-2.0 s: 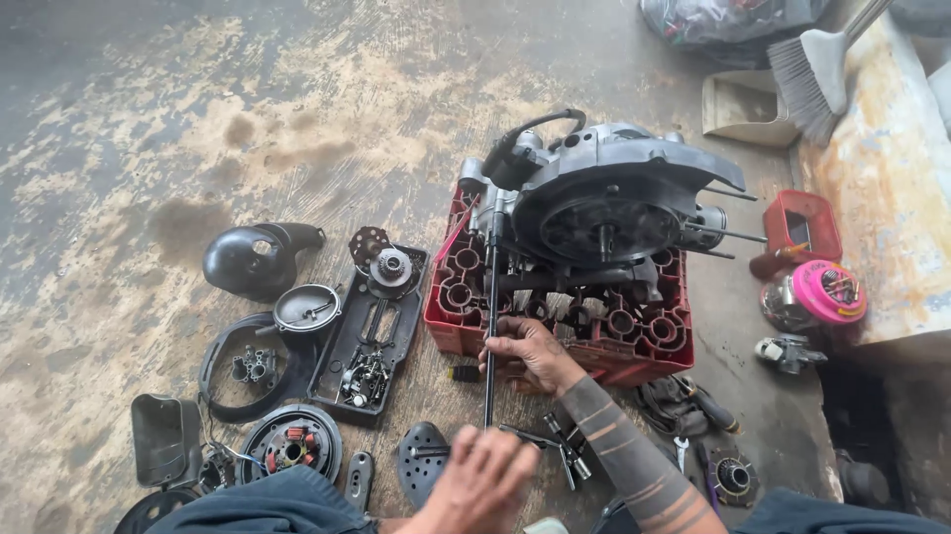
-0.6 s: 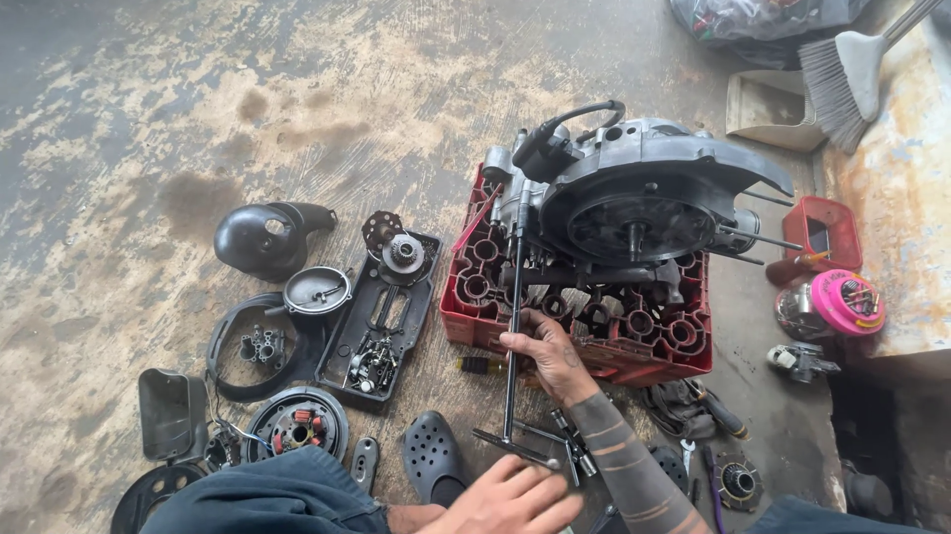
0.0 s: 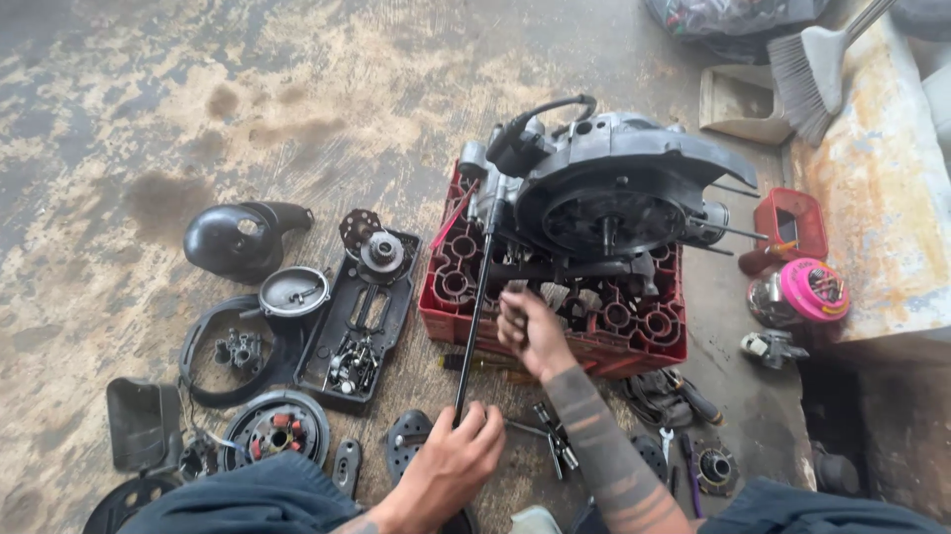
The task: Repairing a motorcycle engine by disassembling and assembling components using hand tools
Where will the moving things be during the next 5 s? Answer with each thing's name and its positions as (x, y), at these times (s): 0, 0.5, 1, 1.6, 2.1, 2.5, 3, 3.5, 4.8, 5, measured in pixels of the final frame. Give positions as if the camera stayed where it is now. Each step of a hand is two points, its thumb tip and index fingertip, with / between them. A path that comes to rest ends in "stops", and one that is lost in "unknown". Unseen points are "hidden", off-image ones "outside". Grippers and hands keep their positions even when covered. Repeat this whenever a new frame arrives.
black T-handle socket wrench: (474, 326) (486, 329) (501, 361) (492, 341) (486, 331) (483, 330) (489, 324) stops
left hand: (485, 446)/(491, 421) (482, 446)/(489, 422) (493, 431)/(486, 406) (458, 161)/(482, 158) (454, 147)/(498, 158) (449, 146)/(496, 159) (447, 149)/(495, 163) (454, 154)/(494, 161) (471, 181)/(493, 176) (471, 185)/(491, 177)
right hand: (501, 301)/(501, 301) (490, 347)/(459, 333) (500, 382)/(477, 367) (490, 356)/(468, 336) (482, 356)/(461, 339) (478, 354)/(461, 343) (485, 346)/(466, 333) (484, 342)/(460, 322) (485, 331)/(480, 329) (486, 332)/(487, 331)

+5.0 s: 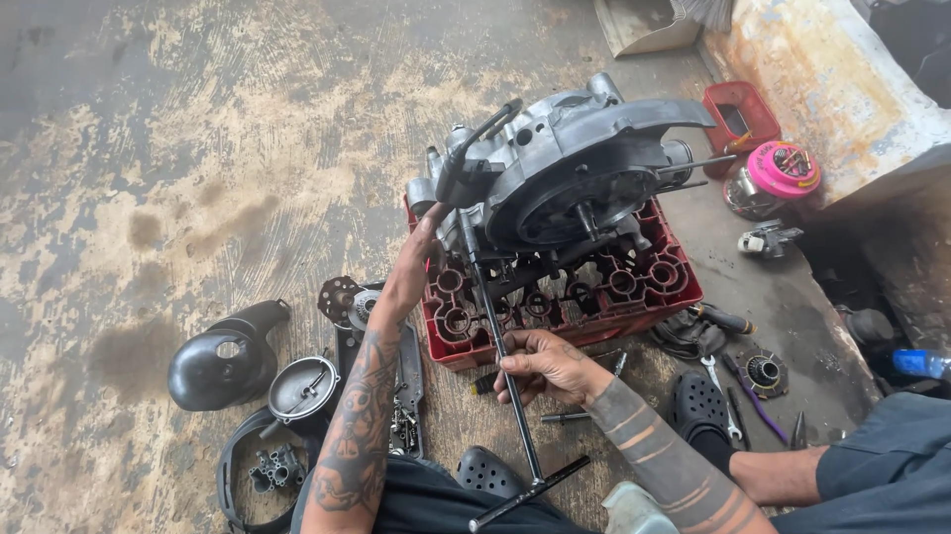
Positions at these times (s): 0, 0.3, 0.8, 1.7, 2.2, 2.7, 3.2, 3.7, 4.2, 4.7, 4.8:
black T-handle socket wrench: (501, 349) (504, 347) (501, 345) (496, 356) (504, 357) (504, 350) (509, 353) (522, 361) (549, 416) (542, 410) (541, 411)
left hand: (424, 226)/(439, 204) (434, 229)/(443, 203) (419, 228)/(435, 224) (497, 309)/(503, 320) (502, 312)/(513, 312) (507, 323)/(513, 307) (506, 325)/(519, 311) (500, 303)/(481, 286) (479, 238)/(462, 231) (472, 234)/(463, 232) (471, 233)/(462, 232)
right hand: (503, 362)/(503, 360) (502, 362)/(507, 358) (498, 362)/(505, 358) (538, 457)/(494, 465) (515, 439)/(541, 482) (559, 518)/(545, 458) (548, 460)/(521, 471) (578, 464)/(583, 457) (626, 471)/(618, 451) (604, 471)/(618, 452) (598, 455)/(612, 451)

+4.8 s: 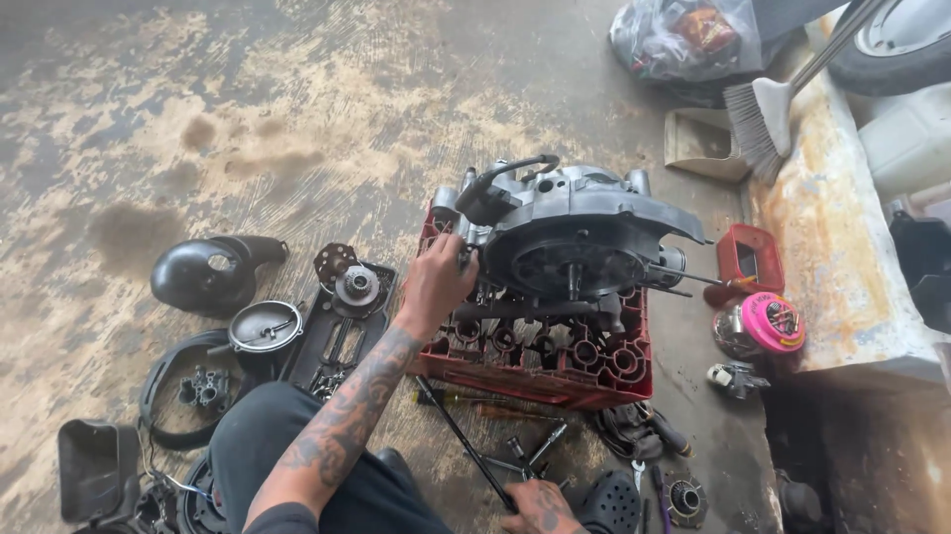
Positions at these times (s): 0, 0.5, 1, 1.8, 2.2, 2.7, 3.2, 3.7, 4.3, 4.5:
black T-handle socket wrench: (467, 445) (458, 477) (459, 486) (464, 492) (468, 493) (459, 482) stops
right hand: (500, 509)/(515, 511) (496, 532)/(490, 504) outside/(490, 512) outside/(492, 510) outside/(499, 528) outside/(487, 501) outside/(486, 500) stops

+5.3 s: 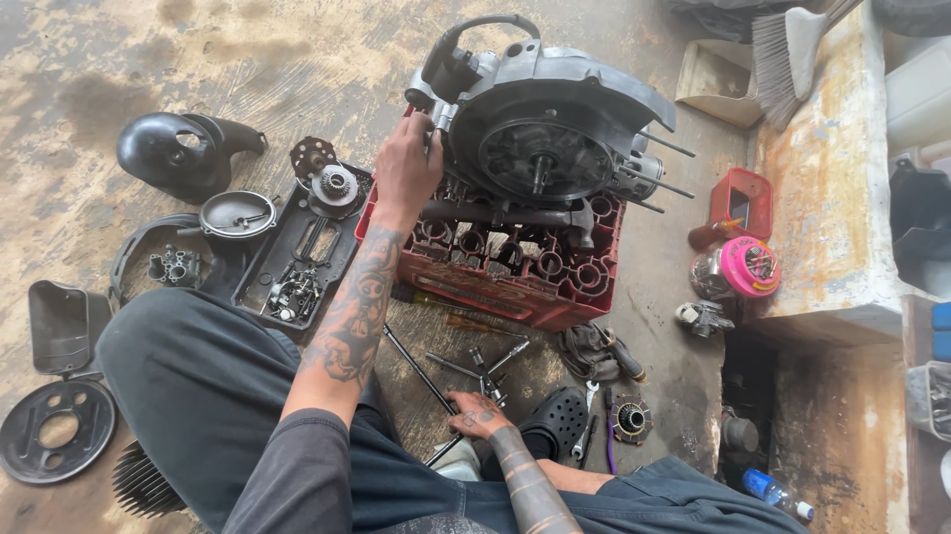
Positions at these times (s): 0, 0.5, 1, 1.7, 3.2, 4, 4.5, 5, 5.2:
black T-handle socket wrench: (419, 369) (413, 367) (407, 369) (403, 329) (397, 255) (394, 250) (393, 245) (387, 248) (382, 240)
left hand: (435, 134)/(431, 136) (423, 142)/(415, 147) (271, 275)/(261, 269) (316, 229)/(315, 259) (398, 249)/(398, 240) (403, 266)/(394, 237) (403, 262)/(393, 235) (392, 272)/(384, 236) (376, 284)/(368, 240)
right hand: (452, 421)/(444, 394) (450, 421)/(443, 396) (437, 420)/(440, 398) (436, 407)/(422, 405) (375, 332)/(376, 322) (369, 325)/(373, 320) (374, 325)/(346, 336) (360, 319)/(345, 338) (345, 311)/(336, 340)

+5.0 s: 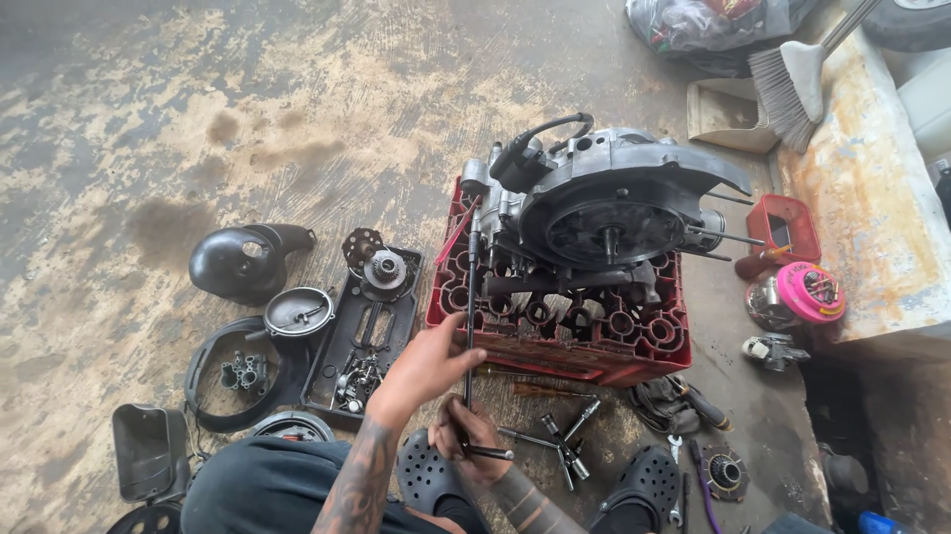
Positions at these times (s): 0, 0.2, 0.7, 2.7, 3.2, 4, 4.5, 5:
black T-handle socket wrench: (471, 326) (467, 320) (473, 325) (471, 310) (492, 334) (452, 334) (466, 344) (463, 335)
left hand: (485, 352)/(466, 315) (478, 368)/(456, 323) (480, 361)/(473, 325) (391, 385)/(393, 348) (497, 476)/(462, 411) (450, 437)/(445, 420) (465, 480)/(439, 458) (424, 457)/(450, 452)
right hand: (452, 401)/(440, 423) (437, 395)/(433, 427) (453, 413)/(442, 404) (443, 404)/(450, 430) (477, 426)/(489, 448) (457, 383)/(428, 376) (480, 369)/(467, 368) (470, 365)/(456, 356)

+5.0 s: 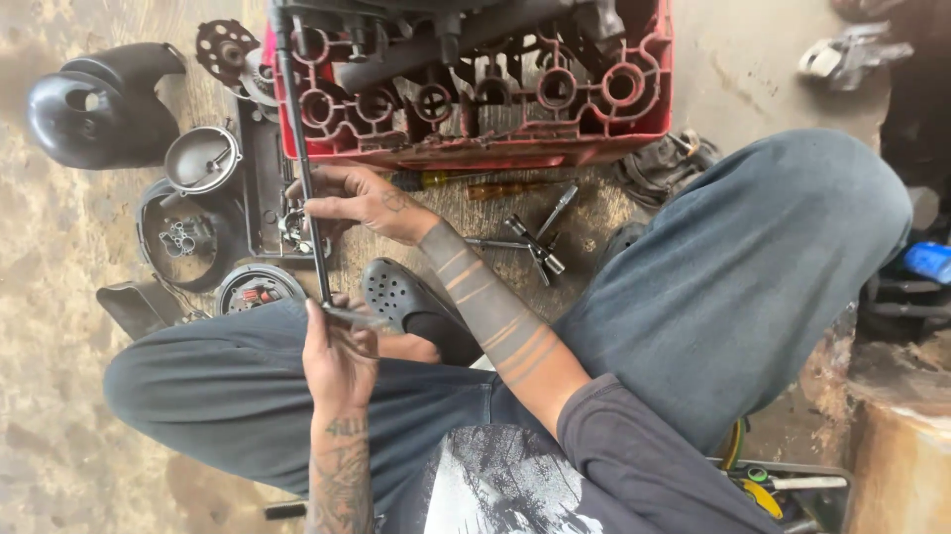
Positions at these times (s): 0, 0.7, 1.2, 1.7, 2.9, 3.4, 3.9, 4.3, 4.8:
black T-handle socket wrench: (302, 160) (319, 148) (287, 157) (318, 139) (304, 144) (302, 155) (324, 135) (311, 156) (309, 171)
left hand: (313, 306)/(339, 296) (318, 318)/(218, 356) (301, 284)/(374, 287) (314, 309)/(280, 271) (375, 293)/(329, 263) (348, 286)/(325, 251) (365, 315)/(406, 289) (369, 298)/(322, 270) (345, 289)/(371, 274)
right hand: (306, 204)/(291, 193) (328, 190)/(322, 182) (300, 177)/(281, 177) (321, 165)/(321, 161) (309, 159)/(302, 166) (309, 163)/(290, 158) (323, 157)/(330, 145) (315, 164)/(328, 154) (299, 188)/(282, 188)

